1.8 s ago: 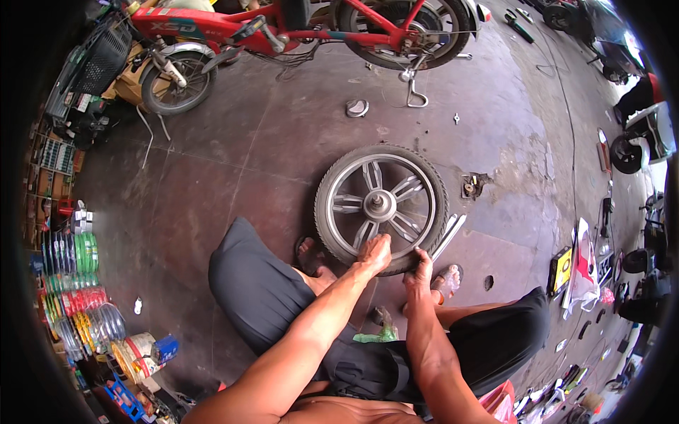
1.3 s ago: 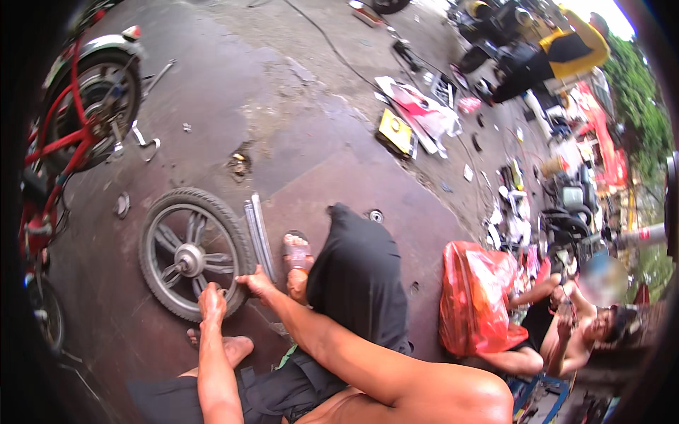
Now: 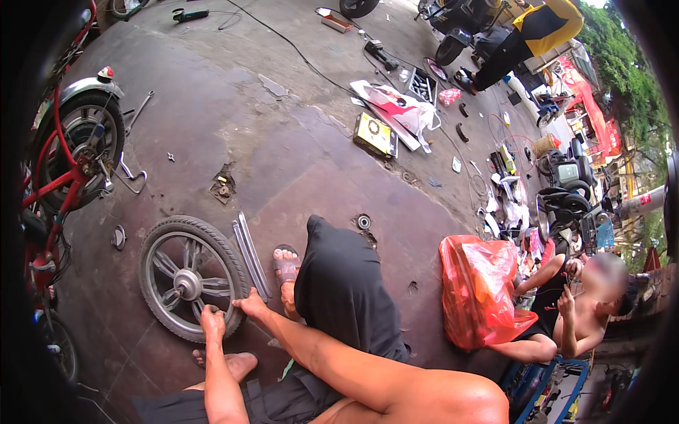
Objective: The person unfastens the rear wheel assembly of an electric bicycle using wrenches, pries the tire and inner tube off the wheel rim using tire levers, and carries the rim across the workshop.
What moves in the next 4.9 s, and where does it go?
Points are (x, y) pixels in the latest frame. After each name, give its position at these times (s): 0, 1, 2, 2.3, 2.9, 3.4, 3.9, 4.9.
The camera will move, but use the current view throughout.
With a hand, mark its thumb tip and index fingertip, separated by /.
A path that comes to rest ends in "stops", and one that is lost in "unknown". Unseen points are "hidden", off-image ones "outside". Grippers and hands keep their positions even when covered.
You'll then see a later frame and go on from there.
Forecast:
five-spoke wheel with tire: (192, 280) (190, 277) (195, 271) (191, 284) (209, 291) stops
small metal valve tool: (171, 157) (171, 157) (171, 157) (171, 157) (171, 157) (171, 157) (169, 185) (227, 252)
left hand: (218, 308)/(214, 310) (221, 300)/(219, 304) (229, 294)/(228, 300) (223, 309)/(219, 317) (170, 329)/(172, 329) (154, 319)/(153, 317) (148, 316)/(149, 317) (209, 349)/(212, 346)
right hand: (232, 299)/(251, 289) (261, 307)/(266, 296) (262, 304)/(264, 297) (248, 321)/(252, 311) (255, 290)/(260, 288) (180, 180)/(183, 173) (174, 182)/(178, 179) (214, 259)/(231, 244)

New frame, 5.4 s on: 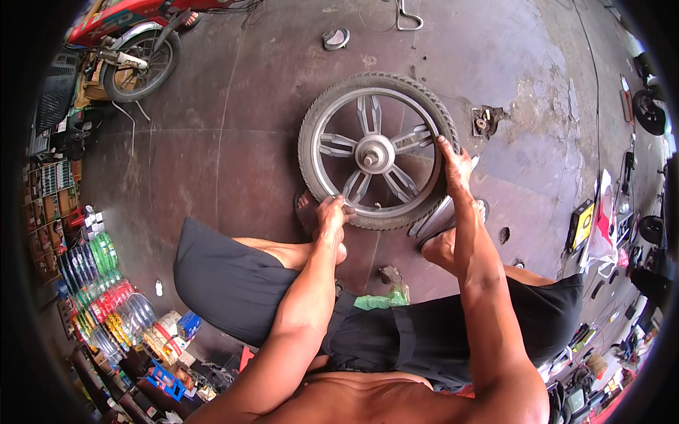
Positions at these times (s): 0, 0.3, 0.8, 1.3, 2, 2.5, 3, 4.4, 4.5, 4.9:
five-spoke wheel with tire: (376, 153) (381, 151) (387, 151) (389, 149) (391, 151) (393, 149) (393, 150) (394, 150) (393, 149) (403, 149)
small metal valve tool: hidden hidden hidden (358, 208) (371, 209) (373, 203) (373, 203) (379, 200) (379, 200) hidden
left hand: (341, 197)/(342, 195) (354, 204)/(356, 202) (369, 228)/(370, 222) (359, 208)/(360, 204) (367, 204)/(367, 203) (380, 202)/(379, 199) (378, 200)/(377, 199) (376, 198)/(378, 199) (375, 197)/(376, 198) (391, 199)/(388, 200)
right hand: (441, 137)/(459, 148) (449, 151)/(474, 154) (390, 221)/(389, 212) (385, 224)/(394, 206) (388, 216)/(386, 207) (391, 210)/(389, 200) (393, 212)/(390, 201) (392, 209)/(390, 205) (392, 209)/(390, 205) (397, 209)/(395, 202)

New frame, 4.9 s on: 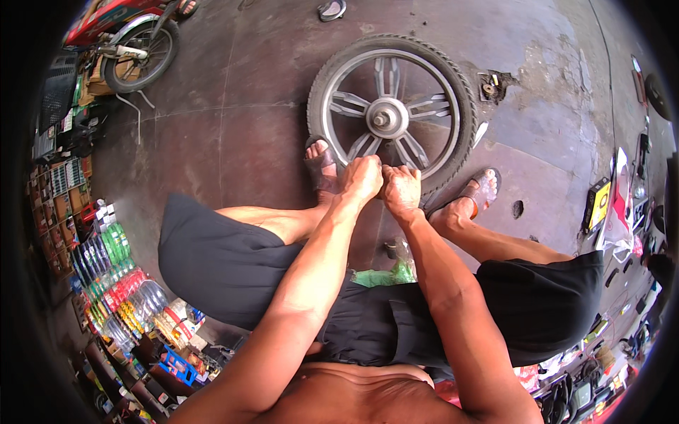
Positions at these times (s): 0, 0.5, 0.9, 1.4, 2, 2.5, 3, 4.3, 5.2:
five-spoke wheel with tire: (390, 118) (381, 118) (380, 118) (382, 116) (378, 119) (375, 120) (375, 123) (376, 127) (382, 128)
left hand: (372, 166)/(371, 168) (369, 164)/(368, 165) (370, 163)/(369, 163) (375, 162)/(372, 164) (365, 164)/(367, 167) (369, 160)/(367, 161) (362, 162)/(358, 161) (361, 173)/(362, 173) (358, 178)/(354, 176)
right hand: (381, 177)/(379, 170) (379, 178)/(376, 173) (381, 177)/(377, 170) (378, 175)/(377, 170) (373, 178)/(373, 176) (373, 178)/(372, 177) (368, 182)/(368, 179) stops

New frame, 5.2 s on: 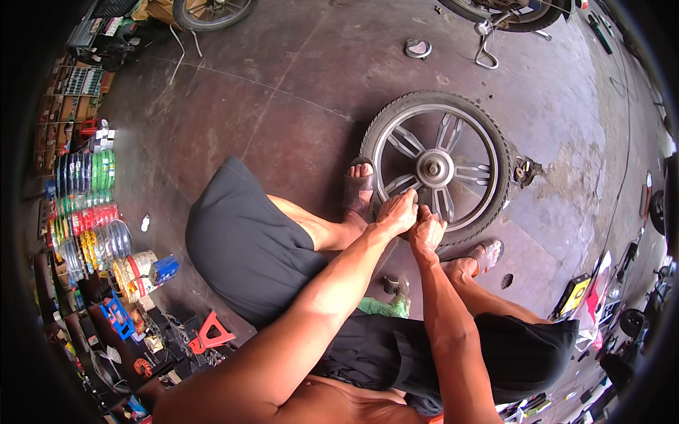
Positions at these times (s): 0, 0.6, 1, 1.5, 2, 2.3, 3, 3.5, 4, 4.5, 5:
five-spoke wheel with tire: (436, 169) (438, 164) (429, 169) (431, 176) (434, 167) (429, 163) (429, 163) (429, 163) (431, 151) (432, 157) (429, 158)
small metal valve tool: hidden hidden hidden hidden (401, 190) (402, 193) (355, 164) (328, 148) (320, 123) stops
left hand: (414, 203)/(410, 200) (419, 194)/(410, 192) (411, 202)/(405, 201) (418, 195)/(409, 194) (402, 177)/(402, 183) (407, 184)/(412, 186) (373, 169)/(382, 167) (333, 131)/(324, 130) (419, 78)/(405, 81) (410, 82)/(388, 83) (402, 89)/(386, 99)
right hand: (414, 212)/(416, 209) (416, 207)/(420, 203) (409, 216)/(413, 212) (414, 212)/(415, 213) (417, 206)/(419, 200) (437, 182)/(434, 179) (383, 157)/(376, 152) (435, 94)/(457, 84) (463, 85)/(476, 100) (492, 145)/(496, 161) (482, 189)/(474, 195)

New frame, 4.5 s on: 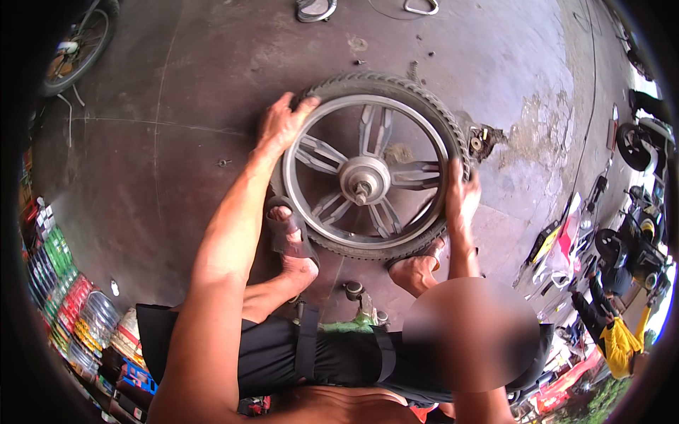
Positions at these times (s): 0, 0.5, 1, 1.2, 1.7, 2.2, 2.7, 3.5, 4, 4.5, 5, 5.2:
five-spoke wheel with tire: (367, 172) (364, 174) (403, 152) (411, 136) (361, 226) (367, 205) (367, 193) (503, 216) (346, 185) (331, 163) (344, 193) (350, 225)
steel tire lever: hidden hidden (424, 273) (424, 273) (424, 273) (424, 273) (424, 273) (424, 273) (424, 273) (436, 269) (453, 305) (461, 264)
steel tire lever: (422, 213) (422, 213) (422, 213) (422, 213) (422, 213) (422, 213) (422, 213) (422, 213) (422, 213) (440, 244) (460, 255) (405, 231)
left hand: (308, 95)/(279, 92) (298, 114)/(282, 121) (218, 102)/(234, 89) (88, 189)/(127, 130) (245, 214)/(255, 209) (263, 164)/(263, 171) (295, 123)/(280, 123) (428, 361)/(550, 366) (232, 224)/(260, 200) (237, 163)/(222, 173) (267, 143)/(242, 118) (389, 260)/(373, 210)
right hand: (451, 167)/(457, 174) (439, 223)/(429, 218) (507, 242)/(483, 211) (547, 244)/(527, 219) (472, 244)/(470, 212) (466, 213)/(457, 214) (455, 149)/(464, 144) (591, 236)/(565, 188) (428, 223)/(449, 229) (438, 226)/(452, 228) (455, 237)/(456, 228) (418, 211)/(410, 212)

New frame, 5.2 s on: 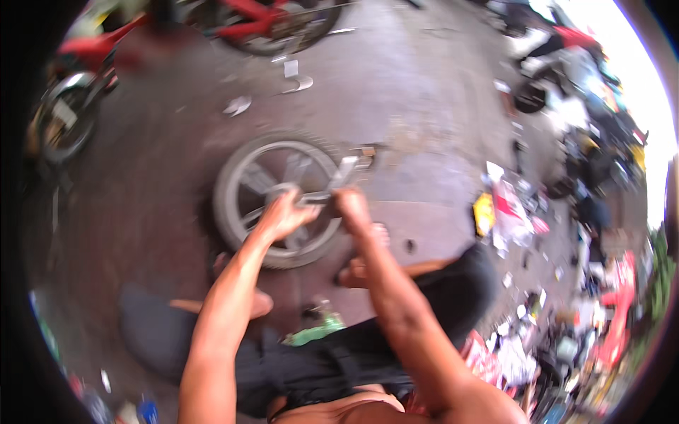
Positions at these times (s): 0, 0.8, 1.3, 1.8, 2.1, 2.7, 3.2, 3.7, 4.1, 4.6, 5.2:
five-spoke wheel with tire: (282, 199) (285, 188) (267, 212) (256, 220) (259, 217) (262, 198) (271, 188) (285, 187) (290, 184) (274, 195) (262, 200)
steel tire lever: (342, 177) (104, 176) (146, 232) (194, 277) (194, 268) (192, 225) (197, 205) (221, 188) (278, 214) (211, 199) hidden
steel tire lever: (318, 197) (113, 175) (154, 230) (198, 274) (192, 271) (174, 264) (174, 264) (174, 264) (174, 264) (174, 264) (200, 275)
left hand: (312, 213)/(295, 193) (94, 222)/(88, 217) (203, 291)/(205, 297) (203, 294)/(206, 300) (208, 290)/(209, 297) (183, 252)/(181, 246) (180, 228)/(180, 221) (230, 219)/(234, 228) (317, 225)/(312, 230) (193, 217)/(186, 209) (209, 308)/(207, 309)
right hand: (331, 196)/(327, 201) (297, 247)/(294, 235) (313, 263)/(310, 251) (267, 267)/(268, 254) (252, 245)/(265, 231) (240, 168)/(245, 178) (236, 165)/(240, 173) (239, 164)/(243, 168) (244, 210)/(256, 186) (248, 185)/(264, 192) (240, 228)/(266, 222)

